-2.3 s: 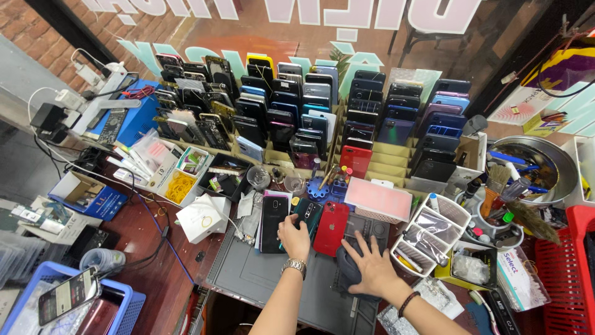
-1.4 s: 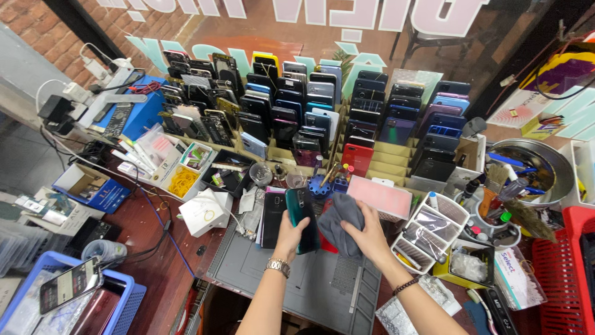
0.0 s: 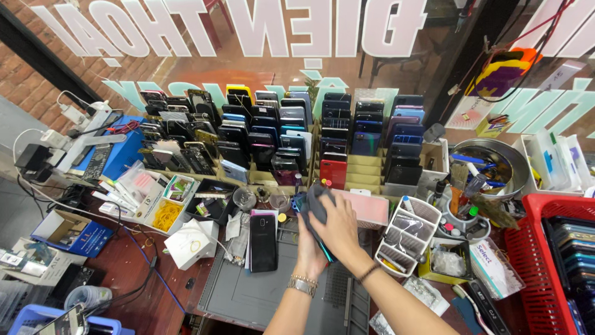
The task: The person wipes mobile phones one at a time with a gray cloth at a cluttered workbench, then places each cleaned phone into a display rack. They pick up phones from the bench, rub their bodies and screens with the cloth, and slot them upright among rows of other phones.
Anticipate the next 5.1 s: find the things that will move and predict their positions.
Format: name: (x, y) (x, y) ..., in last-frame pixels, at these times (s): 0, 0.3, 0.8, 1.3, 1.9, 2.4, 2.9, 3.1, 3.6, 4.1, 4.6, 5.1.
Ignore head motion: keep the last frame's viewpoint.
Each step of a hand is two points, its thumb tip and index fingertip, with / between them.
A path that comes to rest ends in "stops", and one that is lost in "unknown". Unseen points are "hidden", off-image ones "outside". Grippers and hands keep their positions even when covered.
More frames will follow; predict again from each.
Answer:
gray cloth: (318, 203) (316, 237) (332, 195) (342, 273) stops
teal green phone: (316, 233) (290, 217) (324, 229) (296, 207) (378, 144) (368, 164) (363, 147) stops
black phone bundled with pink and white backs: (263, 242) (263, 242) (263, 242) (263, 242) (263, 242) (263, 242) (263, 242) (263, 242) (263, 242) (261, 240) (269, 245) (292, 240)
left hand: (298, 214)/(326, 207) (272, 209)/(294, 202) (313, 209)/(325, 208) (299, 200)/(299, 199) (348, 159)/(351, 143) (353, 171)/(352, 160) (336, 182)/(341, 177) (329, 202)/(331, 197) (273, 243)/(243, 233) (274, 243)/(249, 234) (279, 239)/(276, 231) (303, 247)/(299, 239)
right hand: (311, 217)/(319, 202) (318, 249)/(320, 232) (325, 196)/(336, 185) (333, 258)/(340, 239) (384, 144)/(385, 134) (372, 165)/(371, 157) (360, 177)/(360, 171) (337, 219)/(335, 215) (335, 274)/(332, 241) (350, 286)/(333, 250) (350, 286)/(333, 251) (308, 257)/(314, 240)

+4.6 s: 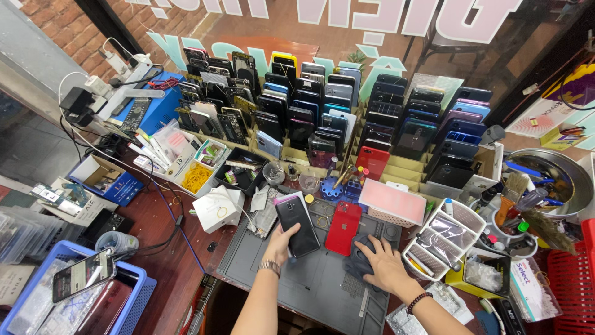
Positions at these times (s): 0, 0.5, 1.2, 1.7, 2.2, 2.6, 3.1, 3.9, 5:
gray cloth: (363, 261) (363, 261) (363, 261) (363, 261) (364, 258) (350, 214) (358, 225) (373, 274) (373, 274)
glossy black phone: hidden (327, 255) (344, 217) (345, 218) (328, 226) (351, 246) (359, 256) (364, 226) (411, 166)
black phone bundled with pink and white backs: (297, 225) (320, 225) (308, 233) (295, 238) stops
left hand: (303, 220)/(300, 211) (326, 232)/(322, 223) (310, 231)/(310, 226) (322, 216)/(310, 205) (302, 204)/(333, 205) (328, 215)/(350, 211) (340, 223)/(359, 220) (365, 214)/(368, 202) (376, 183)/(382, 178)
right hand: (367, 279)/(355, 241) (329, 243)/(338, 227) (352, 219)/(349, 210) (356, 223)/(350, 213) (369, 275)/(358, 243) (348, 228)/(353, 200) (358, 235)/(362, 215) (379, 211)/(373, 199) (417, 168)/(419, 158)

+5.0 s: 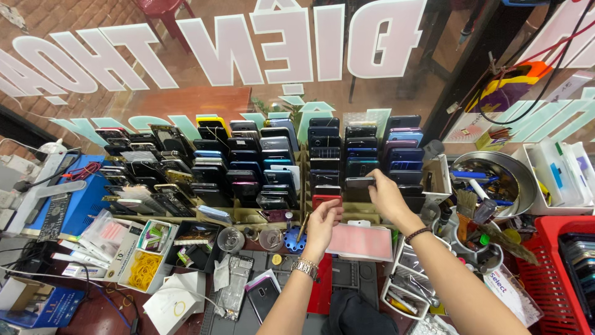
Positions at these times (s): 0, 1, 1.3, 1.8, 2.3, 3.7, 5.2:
gray cloth: (358, 315) (358, 315) (358, 315) (358, 315) (358, 315) (297, 279) (361, 316)
glossy black phone: (360, 189) (358, 173) stops
black phone bundled with pink and white backs: (265, 297) (265, 297) (261, 292) (264, 290) (273, 292) (281, 263) (367, 189)
left hand: (334, 209)/(339, 200) (291, 253)/(288, 248) (276, 276)/(242, 282) (281, 278)/(246, 280) (280, 276)/(256, 284) (261, 245)/(296, 232) (348, 184)/(346, 179)
right hand: (368, 184)/(367, 174) (335, 277)/(329, 261) (333, 307)/(329, 262) (341, 320)/(325, 275) (345, 318)/(331, 272) (306, 302)/(301, 275) (368, 185)/(377, 179)

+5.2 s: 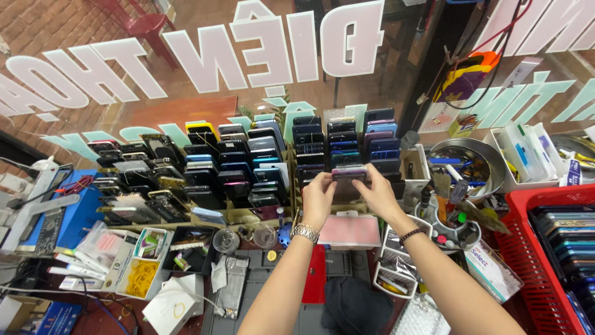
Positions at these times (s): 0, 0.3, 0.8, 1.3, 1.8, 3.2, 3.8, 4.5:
gray cloth: (356, 305) (356, 305) (356, 305) (356, 305) (356, 305) (309, 231) (306, 242) (314, 209)
red iPhone: (315, 276) (315, 276) (315, 276) (315, 276) (305, 267) (314, 274) (293, 243) (308, 265)
left hand: (334, 182)/(333, 177) (339, 189)/(337, 184) (332, 191)/(332, 179) (300, 222)/(302, 220) (315, 267)/(288, 258) (296, 233)/(314, 223) (276, 228)/(310, 213) (319, 239)/(317, 227)
right hand: (353, 182)/(361, 176) (358, 190)/(366, 184) (356, 190)/(355, 178) (351, 217)/(349, 207) (325, 320)/(323, 267) (308, 242)/(312, 223) (304, 247)/(306, 219) (309, 196)/(315, 187)

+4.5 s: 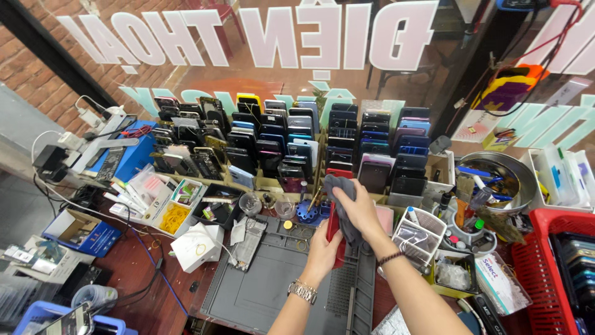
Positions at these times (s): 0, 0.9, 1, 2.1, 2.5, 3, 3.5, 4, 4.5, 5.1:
gray cloth: (342, 200) (353, 291) stops
red iPhone: (336, 234) (343, 225) (363, 217) (372, 198) (370, 191) stops
stack of purple and blue phones: (413, 124) (413, 124) (413, 124) (413, 124) (413, 124) (420, 130) (418, 135) (418, 134) (435, 108) (359, 184)
left hand: (341, 230)/(341, 219) (342, 222)/(341, 212) (361, 214)/(361, 202) (355, 231)/(357, 222) (373, 201)/(374, 199) (394, 152)/(387, 136) (391, 156)/(385, 139) (390, 157)/(387, 140) (401, 127)/(400, 105) (348, 159)/(346, 153)
right hand: (339, 189)/(346, 182) (364, 214)/(367, 198) (371, 205)/(368, 193) (371, 205)/(370, 195) (417, 182)/(417, 179) (424, 135)/(423, 126) (416, 143)/(409, 139) (408, 157)/(410, 141) (424, 129)/(428, 108) (365, 161)/(364, 159)

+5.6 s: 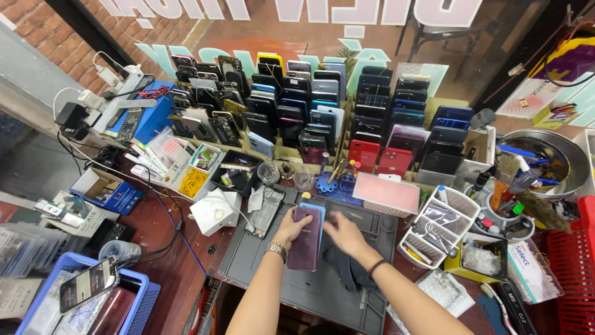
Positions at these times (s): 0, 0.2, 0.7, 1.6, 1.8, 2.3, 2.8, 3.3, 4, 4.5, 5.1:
stack of purple and blue phones: (306, 238) (312, 239) (318, 238) stops
stack of dark gray phones: (442, 159) (442, 159) (442, 159) (442, 159) (442, 159) (442, 159) (446, 165) (451, 161) (384, 174) (337, 230) (348, 234)
left hand: (318, 212)/(304, 200) (325, 216)/(308, 202) (325, 217)/(304, 200) (311, 203)/(305, 198) (314, 204)/(306, 200) (322, 193)/(317, 197) (411, 181)/(406, 167) (416, 174)/(412, 160) (366, 168)/(361, 147) (332, 212)/(323, 197) (341, 217)/(339, 211)
right hand: (318, 223)/(326, 210) (347, 270)/(338, 247) (362, 261)/(366, 242) (350, 243)/(350, 231) (348, 239)/(348, 229) (430, 180)/(430, 182) (430, 185)/(444, 165) (432, 179)/(436, 165) (379, 162)/(377, 154) (336, 225)/(336, 220) (342, 229)/(354, 218)

